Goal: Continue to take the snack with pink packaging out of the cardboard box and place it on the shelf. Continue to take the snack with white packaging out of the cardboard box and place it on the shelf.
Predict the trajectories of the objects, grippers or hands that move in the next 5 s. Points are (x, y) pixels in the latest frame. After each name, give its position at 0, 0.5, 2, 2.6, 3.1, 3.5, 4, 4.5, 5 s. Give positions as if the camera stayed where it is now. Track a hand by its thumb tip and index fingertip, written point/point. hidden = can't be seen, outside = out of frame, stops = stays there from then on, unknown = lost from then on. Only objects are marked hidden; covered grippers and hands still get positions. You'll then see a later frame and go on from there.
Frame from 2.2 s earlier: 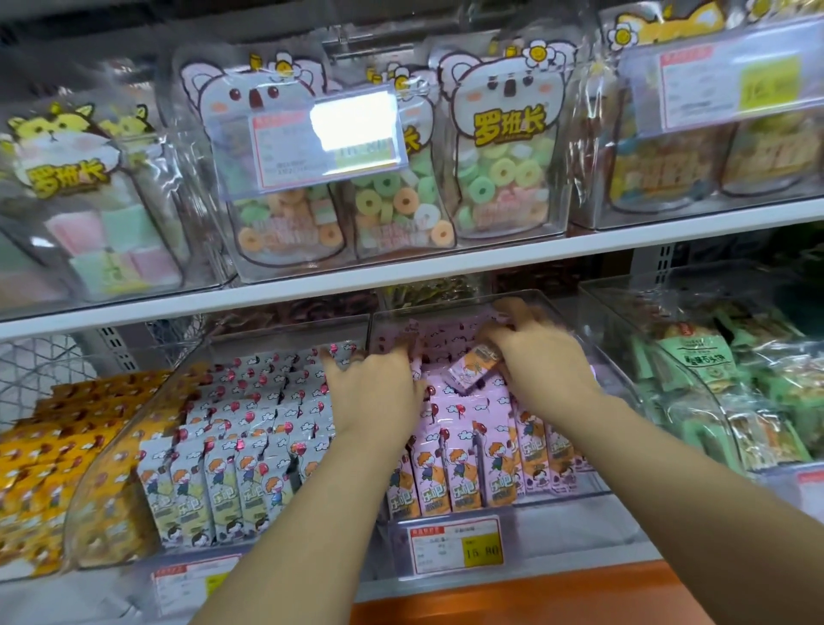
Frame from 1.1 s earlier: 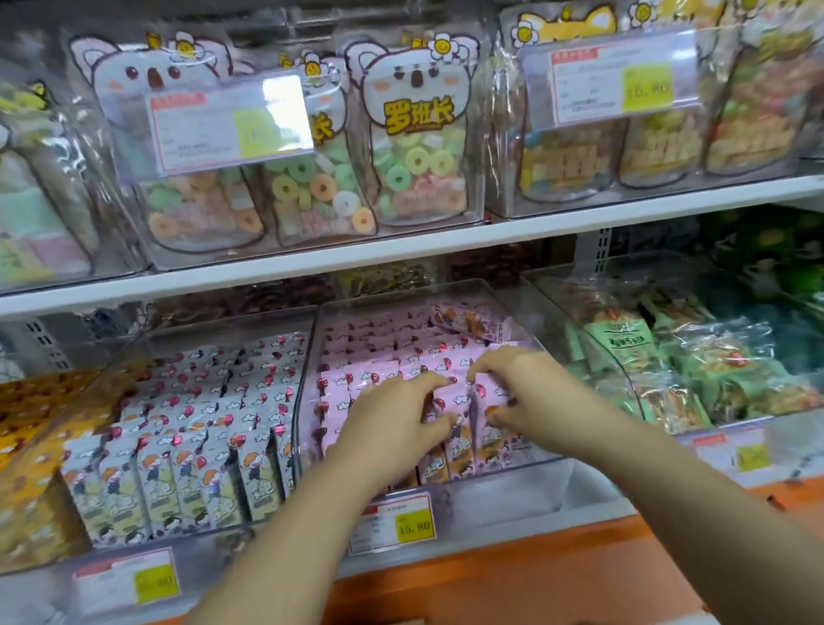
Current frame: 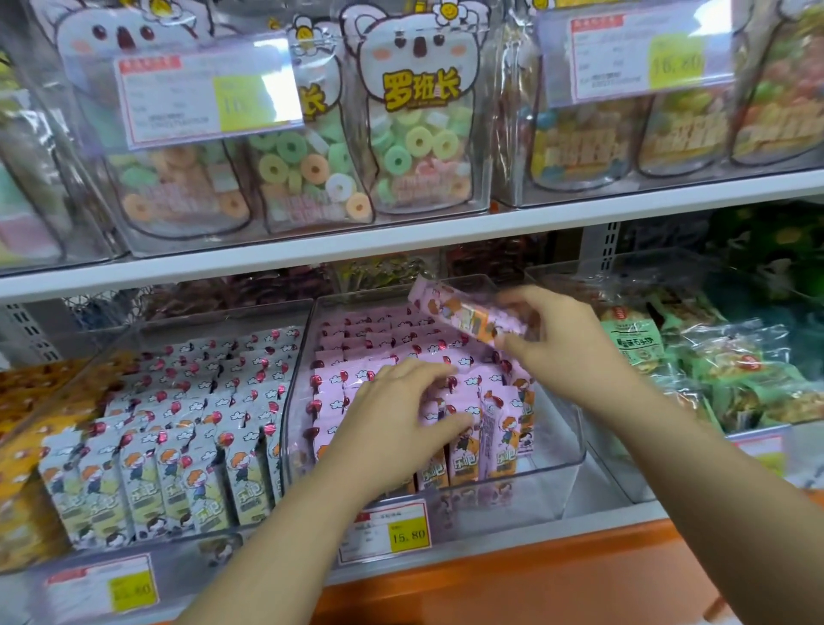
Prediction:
pink snack packet: (461, 438) (475, 452) hidden hidden hidden hidden hidden hidden hidden
pink snack packet: (466, 316) (550, 363) (516, 406) (518, 410) (512, 426) (511, 425) (470, 456) hidden hidden
left hand: (477, 408)/(467, 356) (530, 363)/(532, 331) (488, 438)/(499, 382) (485, 422)/(495, 365) (484, 422)/(486, 358) (484, 422)/(482, 363) (321, 588)/(336, 549) outside outside
right hand: (497, 332)/(491, 294) (521, 375)/(514, 293) (486, 408)/(509, 391) (493, 416)/(486, 383) (483, 416)/(476, 370) (497, 408)/(479, 366) (363, 612)/(354, 571) outside outside

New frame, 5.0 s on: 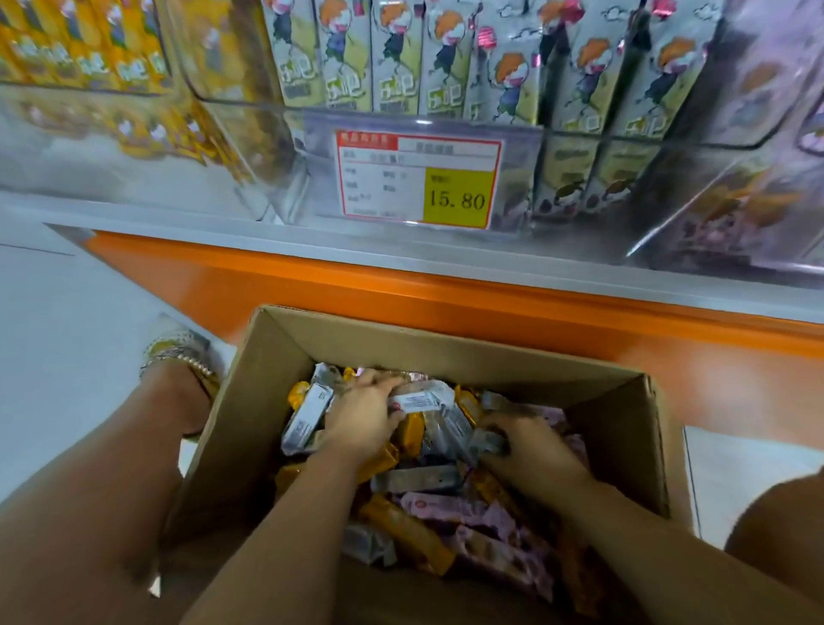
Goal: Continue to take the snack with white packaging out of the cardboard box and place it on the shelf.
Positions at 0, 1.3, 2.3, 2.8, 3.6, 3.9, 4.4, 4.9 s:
bunch of white snack packets: (435, 415) (412, 426) (427, 404) (471, 408) outside outside outside (392, 48)
left hand: (402, 405)/(402, 374) (403, 415)/(403, 410) (423, 396)/(409, 356) (461, 421)/(450, 295) unknown
right hand: (479, 442)/(470, 419) (421, 468)/(410, 392) (438, 452)/(427, 370) (479, 487)/(502, 349) outside (331, 33)/outside (372, 39)/(394, 7) (501, 82)/outside

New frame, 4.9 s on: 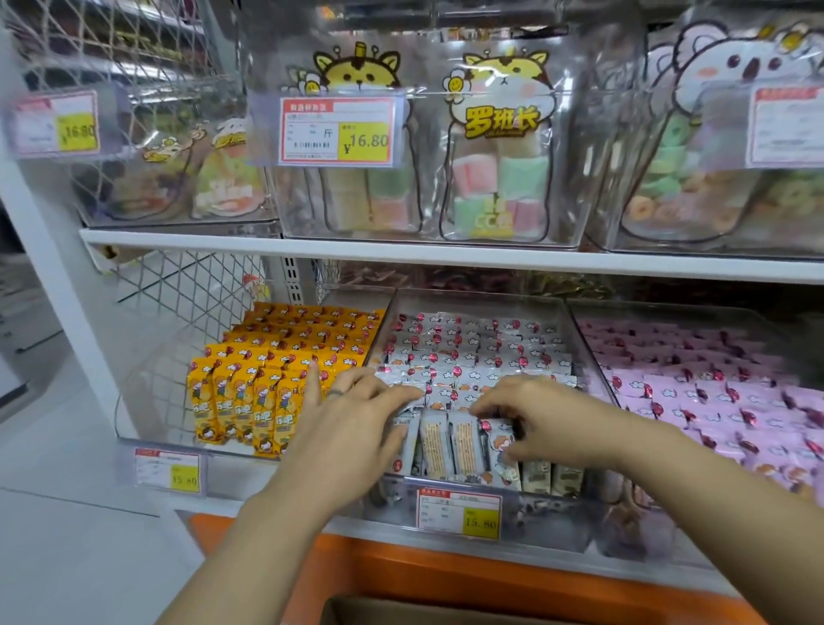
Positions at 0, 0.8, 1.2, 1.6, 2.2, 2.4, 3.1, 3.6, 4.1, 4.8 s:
bunch of white snack packets: (444, 445) (440, 444) (439, 445) (424, 425) (479, 406) (482, 402) (527, 427) (538, 431) (473, 424) (451, 403)
left hand: (413, 412)/(425, 367) (391, 418)/(415, 407) (415, 412)/(415, 399) (384, 377)/(385, 354) (455, 423)/(459, 381) (453, 418)/(462, 381) (452, 412)/(468, 384) (476, 451)/(484, 411) (432, 394)/(434, 363) (438, 399)/(446, 363)
right hand: (494, 452)/(461, 402) (471, 447)/(492, 438) (461, 471)/(473, 467) (483, 433)/(464, 442) (521, 365)/(507, 342) (531, 357)/(514, 326) (518, 398)/(527, 366) (526, 406)/(539, 372) (475, 417)/(481, 376) (489, 332)/(470, 353)

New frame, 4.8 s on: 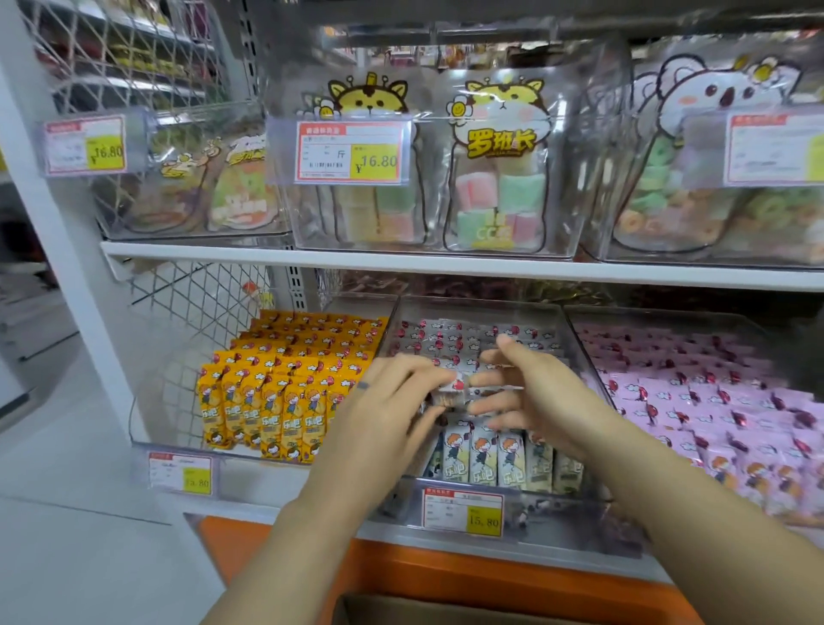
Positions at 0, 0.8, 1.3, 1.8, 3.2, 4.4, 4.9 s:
bunch of white snack packets: (453, 406) (483, 387) (449, 358) (383, 375) (434, 429) (418, 444) (458, 458)
left hand: (442, 401)/(449, 367) (461, 434)/(480, 382) (427, 365)/(413, 334) (361, 368)/(355, 334) (413, 408)/(426, 372) (406, 434)/(404, 408) (467, 460)/(473, 447)
right hand: (489, 337)/(471, 358) (479, 357)/(481, 340) (459, 340)/(475, 318) (409, 443)/(416, 413) (444, 412)/(432, 381) (427, 434)/(412, 405) (516, 472)/(505, 462)

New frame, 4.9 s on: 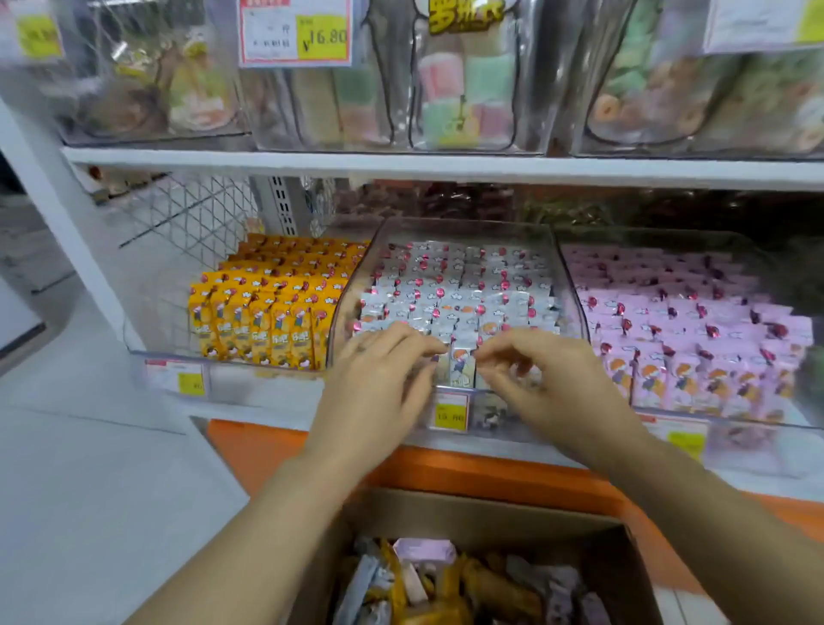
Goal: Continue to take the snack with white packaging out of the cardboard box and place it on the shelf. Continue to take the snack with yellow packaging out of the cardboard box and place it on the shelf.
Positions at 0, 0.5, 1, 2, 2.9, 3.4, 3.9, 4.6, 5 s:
bunch of yellow snack packets: hidden (453, 615) (438, 616) (430, 620) outside (433, 615) (441, 607) (518, 604) (493, 534)
left hand: (433, 362)/(441, 352) (411, 546)/(422, 525) outside/(398, 594) outside/(384, 623) (412, 586)/(413, 575) (426, 576)/(416, 553) (441, 572)/(433, 548) (514, 581)/(495, 524) (477, 518)/(444, 431)
right hand: (480, 374)/(469, 364) (523, 571)/(512, 540) (503, 617)/(489, 557) (443, 599)/(447, 579) (424, 609)/(436, 576) (430, 596)/(431, 579) (435, 580)/(449, 563) (494, 590)/(508, 559) (453, 555)/(478, 501)

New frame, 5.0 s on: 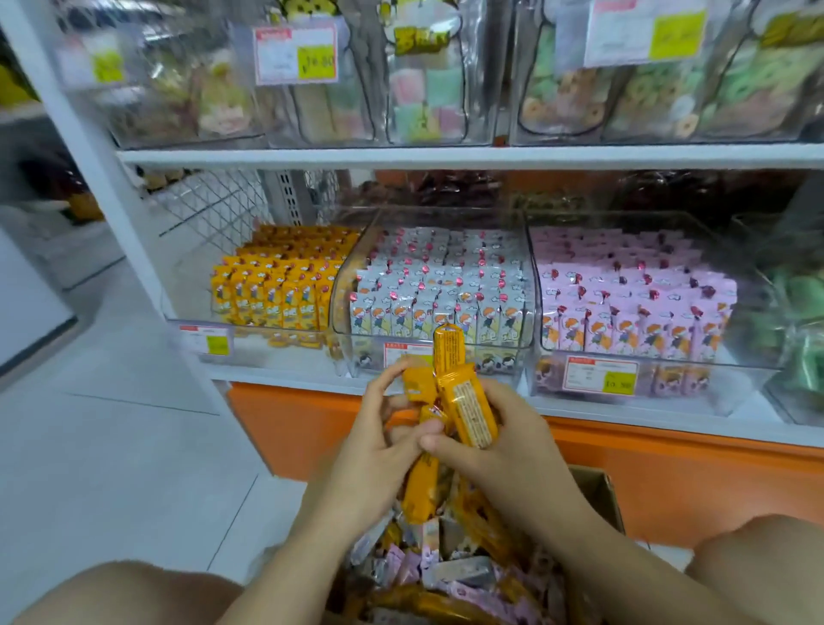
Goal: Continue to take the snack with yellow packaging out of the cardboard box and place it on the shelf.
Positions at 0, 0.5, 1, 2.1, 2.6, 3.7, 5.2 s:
bunch of yellow snack packets: (444, 419) (319, 275) (259, 242) (247, 278) (244, 270) (243, 268) (269, 308)
left hand: (438, 419)/(416, 360) (318, 284)/(289, 231) (262, 237)/(232, 196) (255, 278)/(229, 243) (200, 247)/(196, 238) (198, 241)/(214, 256) (167, 271)/(174, 263)
right hand: (416, 437)/(436, 401) (291, 299)/(311, 249) (238, 255)/(252, 222) (239, 288)/(236, 258) (272, 271)/(255, 248) (260, 271)/(248, 243) (250, 289)/(250, 267)

